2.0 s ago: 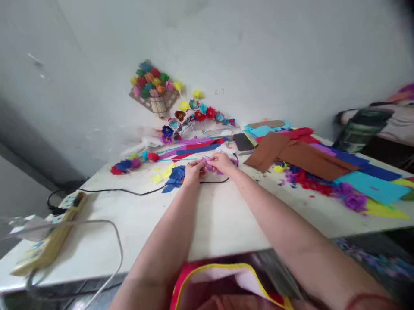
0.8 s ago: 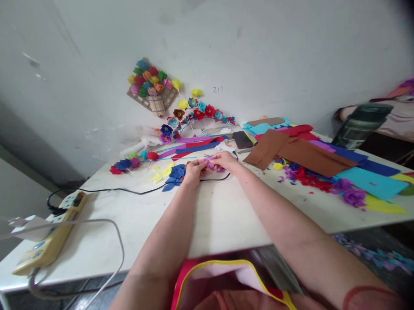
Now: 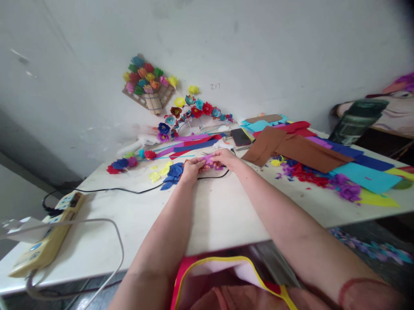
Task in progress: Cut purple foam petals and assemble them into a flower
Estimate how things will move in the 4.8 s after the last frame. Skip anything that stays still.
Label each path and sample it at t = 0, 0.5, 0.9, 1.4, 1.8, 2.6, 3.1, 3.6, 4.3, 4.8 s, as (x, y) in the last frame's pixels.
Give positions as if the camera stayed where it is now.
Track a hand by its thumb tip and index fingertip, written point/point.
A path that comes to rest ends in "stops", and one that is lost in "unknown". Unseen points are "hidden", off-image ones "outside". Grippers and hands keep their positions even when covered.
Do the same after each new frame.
right hand: (209, 161)/(209, 159) (210, 160)/(210, 159) (211, 160)/(210, 158) (212, 160)/(210, 157) (214, 159)/(211, 156) (209, 159)/(208, 156) (210, 160)/(206, 155) (209, 160)/(207, 156) (210, 161)/(206, 157) (208, 149)/(208, 156)

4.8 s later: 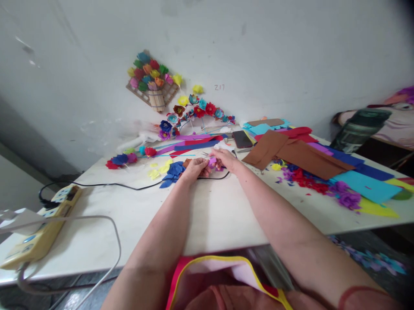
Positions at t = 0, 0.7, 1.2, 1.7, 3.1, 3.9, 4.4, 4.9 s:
small purple foam piece: (212, 161) (211, 162) (209, 159) (206, 158) (200, 157) stops
left hand: (213, 159)/(208, 166) (212, 158)/(206, 164) (208, 157)/(204, 163) (203, 156)/(201, 161) (206, 155)/(202, 161) (204, 155)/(201, 159) stops
right hand: (209, 149)/(209, 157) (208, 159)/(213, 161) (210, 151)/(210, 156) (207, 159)/(204, 155) (217, 151)/(215, 153) (224, 163)/(222, 155) (223, 161)/(221, 157) (224, 160)/(222, 160)

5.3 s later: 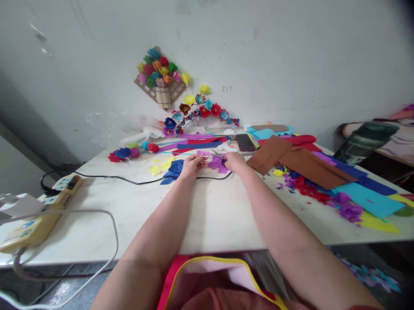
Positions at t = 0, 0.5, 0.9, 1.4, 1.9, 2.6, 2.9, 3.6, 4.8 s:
black-handled scissors: (221, 157) (216, 155) (207, 158) (208, 157) (214, 155) (213, 158) stops
right hand: (226, 163)/(225, 161) (219, 158)/(213, 154) (212, 162)/(207, 156) (210, 162)/(209, 155) (210, 159)/(211, 159) (209, 161)/(215, 165) (208, 164)/(214, 167) stops

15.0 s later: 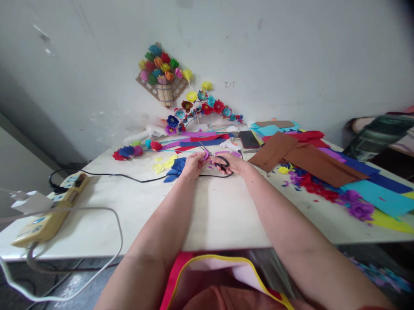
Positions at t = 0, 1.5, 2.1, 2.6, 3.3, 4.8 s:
black-handled scissors: (215, 158) (215, 155) (210, 156) (218, 155) (221, 152) hidden
right hand: (209, 158)/(213, 164) (210, 156)/(217, 161) (204, 156)/(212, 162) (209, 158)/(216, 160) (220, 156)/(222, 155) (213, 154)/(213, 156)

